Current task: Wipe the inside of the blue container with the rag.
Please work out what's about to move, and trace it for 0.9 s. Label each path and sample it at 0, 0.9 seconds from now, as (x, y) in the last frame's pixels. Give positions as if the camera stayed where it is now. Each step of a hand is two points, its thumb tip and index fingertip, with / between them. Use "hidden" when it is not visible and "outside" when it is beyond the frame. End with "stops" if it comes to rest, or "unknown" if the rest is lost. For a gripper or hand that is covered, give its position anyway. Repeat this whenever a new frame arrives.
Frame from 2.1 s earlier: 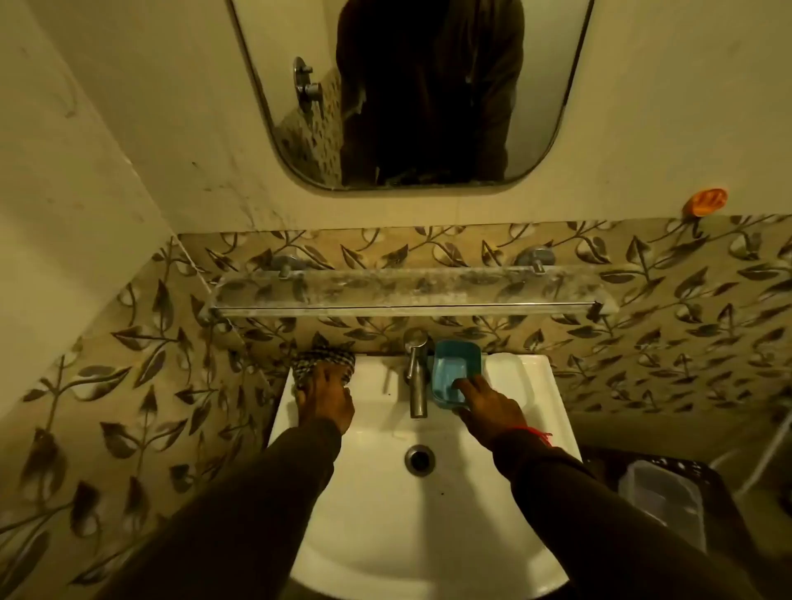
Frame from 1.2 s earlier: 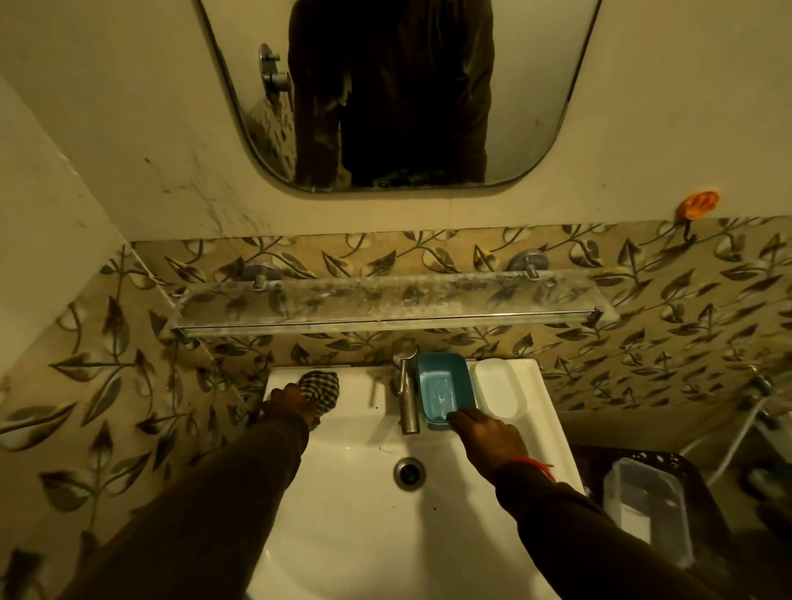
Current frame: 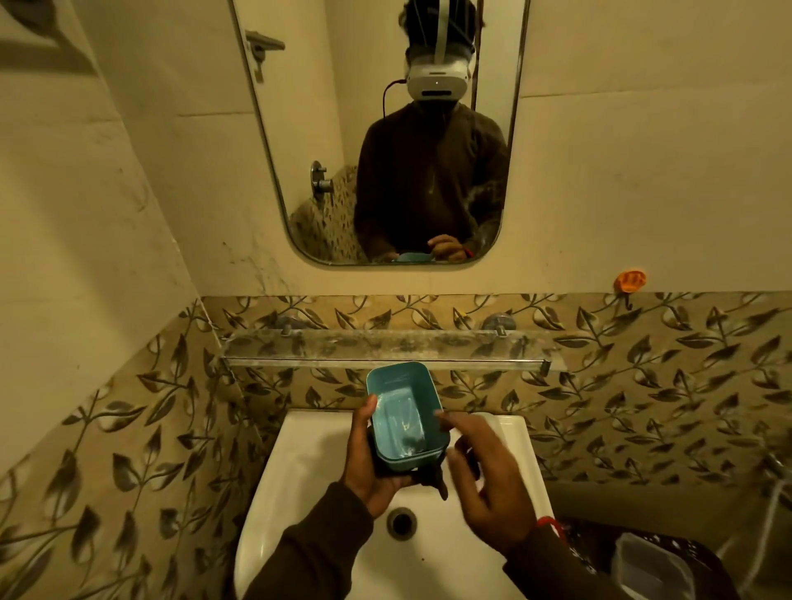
checkered rag: (433, 474) (504, 413)
right hand: (447, 448)/(439, 413) (525, 389)/(509, 380)

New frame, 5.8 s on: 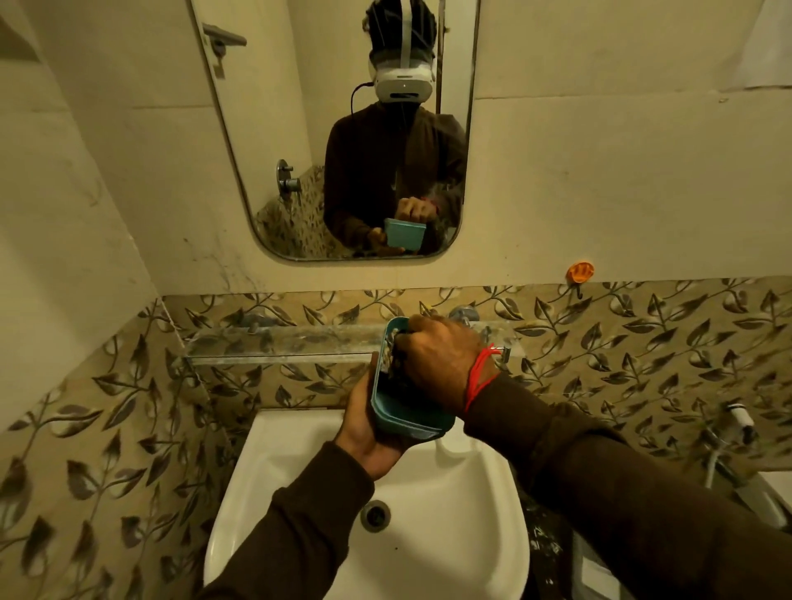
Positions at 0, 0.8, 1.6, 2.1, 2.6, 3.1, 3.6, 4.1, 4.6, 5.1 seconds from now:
blue plastic container: (406, 390) (416, 363) (404, 356) (398, 356) (397, 360) (390, 352) (395, 348) (409, 352) (406, 362) (407, 390)
checkered rag: (398, 362) (404, 393) (388, 334) (373, 383) (378, 335) (362, 378) (393, 328) (403, 381) (399, 375) (403, 351)
left hand: (383, 359)/(420, 363) (377, 341)/(408, 340) (372, 341)/(408, 338) (368, 360)/(401, 353) (360, 343)/(399, 336) (357, 349)/(394, 346) (357, 318)/(390, 318) (374, 323)/(401, 320) (371, 333)/(412, 332) (373, 353)/(413, 357)
right hand: (393, 369)/(399, 344) (395, 396)/(397, 392) (381, 338)/(381, 323) (375, 383)/(365, 364) (378, 346)/(377, 314) (367, 389)/(358, 352) (400, 338)/(387, 287) (403, 382)/(390, 343) (406, 372)/(382, 360) (413, 331)/(405, 319)

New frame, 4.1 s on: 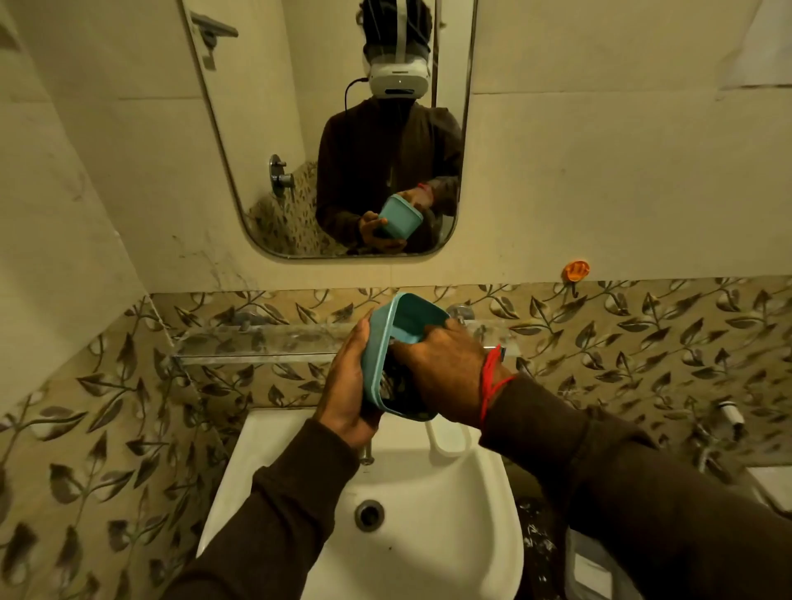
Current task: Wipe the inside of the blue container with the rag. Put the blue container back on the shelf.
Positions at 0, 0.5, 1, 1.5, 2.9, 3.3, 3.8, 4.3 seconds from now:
blue plastic container: (402, 351) (400, 362) (400, 390) (390, 367) (359, 374) (330, 358) (308, 346) (289, 314)
checkered rag: (396, 381) (392, 375) (396, 350) (377, 401) (390, 379) (437, 341) (420, 365) (429, 377)
left hand: (367, 322)/(394, 319) (363, 332)/(405, 332) (366, 353)/(407, 356) (362, 348)/(403, 351) (346, 349)/(388, 353) (289, 345)/(342, 338) (259, 328)/(295, 321) (254, 309)/(255, 304)
right hand: (397, 382)/(383, 342) (399, 372)/(375, 360) (406, 331)/(399, 318) (389, 406)/(356, 384) (405, 359)/(374, 360) (461, 327)/(425, 306) (436, 351)/(408, 341) (448, 367)/(418, 358)

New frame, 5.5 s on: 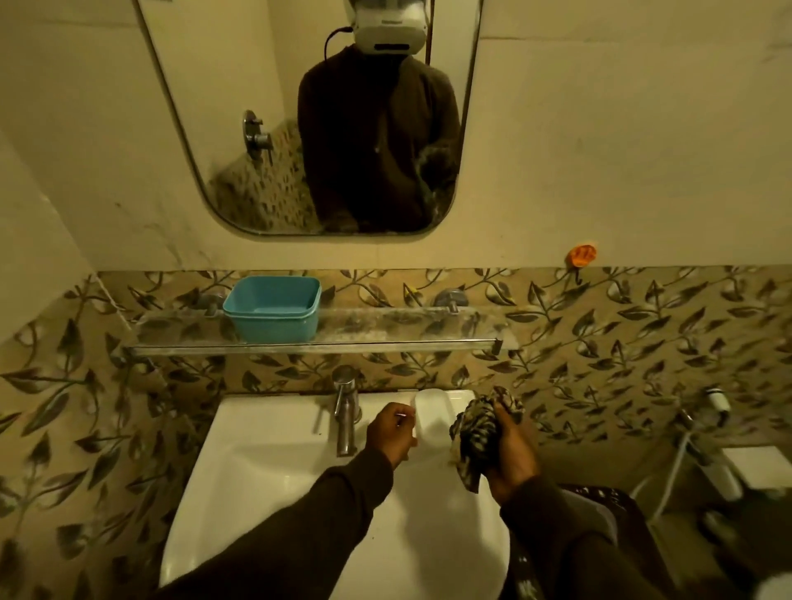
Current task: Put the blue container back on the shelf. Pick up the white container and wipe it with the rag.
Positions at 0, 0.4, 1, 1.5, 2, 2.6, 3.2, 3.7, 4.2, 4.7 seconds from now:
checkered rag: (480, 435) (491, 445) (474, 431) (390, 430) (337, 392) (363, 404) (352, 448) (352, 407) (345, 394) (359, 415)
white plastic container: (432, 416) (435, 414) (418, 424) (354, 423) (351, 435) (363, 415) (363, 387) (349, 382) (366, 426) (365, 422)
left hand: (409, 417)/(415, 416) (430, 420)/(411, 420) (410, 421)/(408, 412) (331, 393)/(378, 393) (333, 387)/(377, 383) (342, 362)/(390, 366) (335, 355)/(363, 337) (325, 363)/(376, 352) (343, 378)/(385, 368) (342, 367)/(388, 366)
right hand: (493, 407)/(478, 411) (507, 419)/(496, 421) (484, 401)/(467, 402) (380, 411)/(391, 373) (342, 412)/(346, 367) (376, 380)/(364, 355) (354, 450)/(346, 415) (349, 375)/(351, 362) (353, 378)/(346, 367) (360, 388)/(345, 377)

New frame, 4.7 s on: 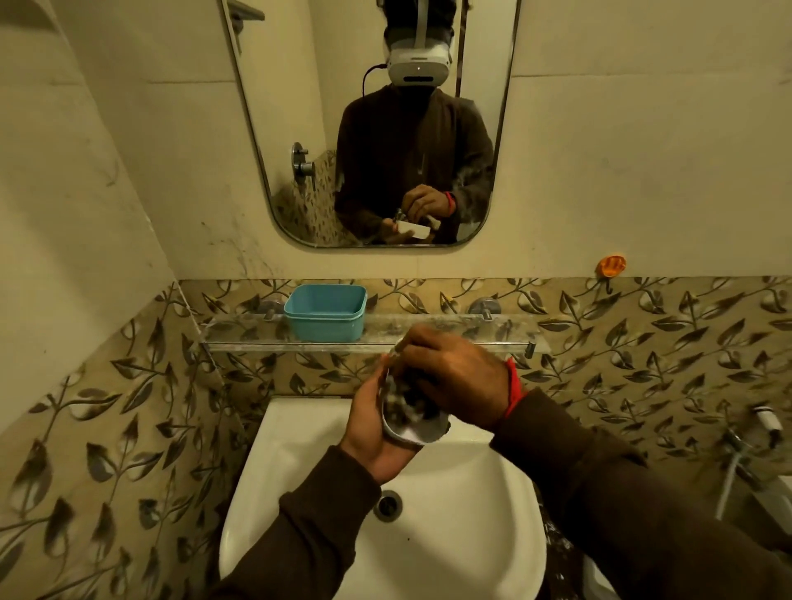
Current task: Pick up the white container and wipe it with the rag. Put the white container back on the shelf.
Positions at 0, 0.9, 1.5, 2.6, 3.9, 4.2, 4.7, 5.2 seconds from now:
checkered rag: (411, 396) (394, 409) (410, 346) (404, 397) (501, 451) (500, 483) (491, 458) (353, 441)
white plastic container: (413, 408) (390, 359) (405, 378) (395, 346) (417, 305) (419, 310) stops
left hand: (392, 360)/(432, 360) (365, 333)/(388, 310) (383, 338)/(401, 318) (368, 322)/(394, 300) (403, 306)/(382, 293) (408, 303)/(388, 291) (412, 290)/(392, 264) (351, 438)/(349, 430)
right hand: (412, 373)/(399, 363) (400, 392)/(396, 380) (422, 333)/(428, 336) (410, 386)/(417, 383) (509, 427)/(478, 422) (507, 460)/(477, 446) (502, 433)/(495, 426) (358, 438)/(357, 420)

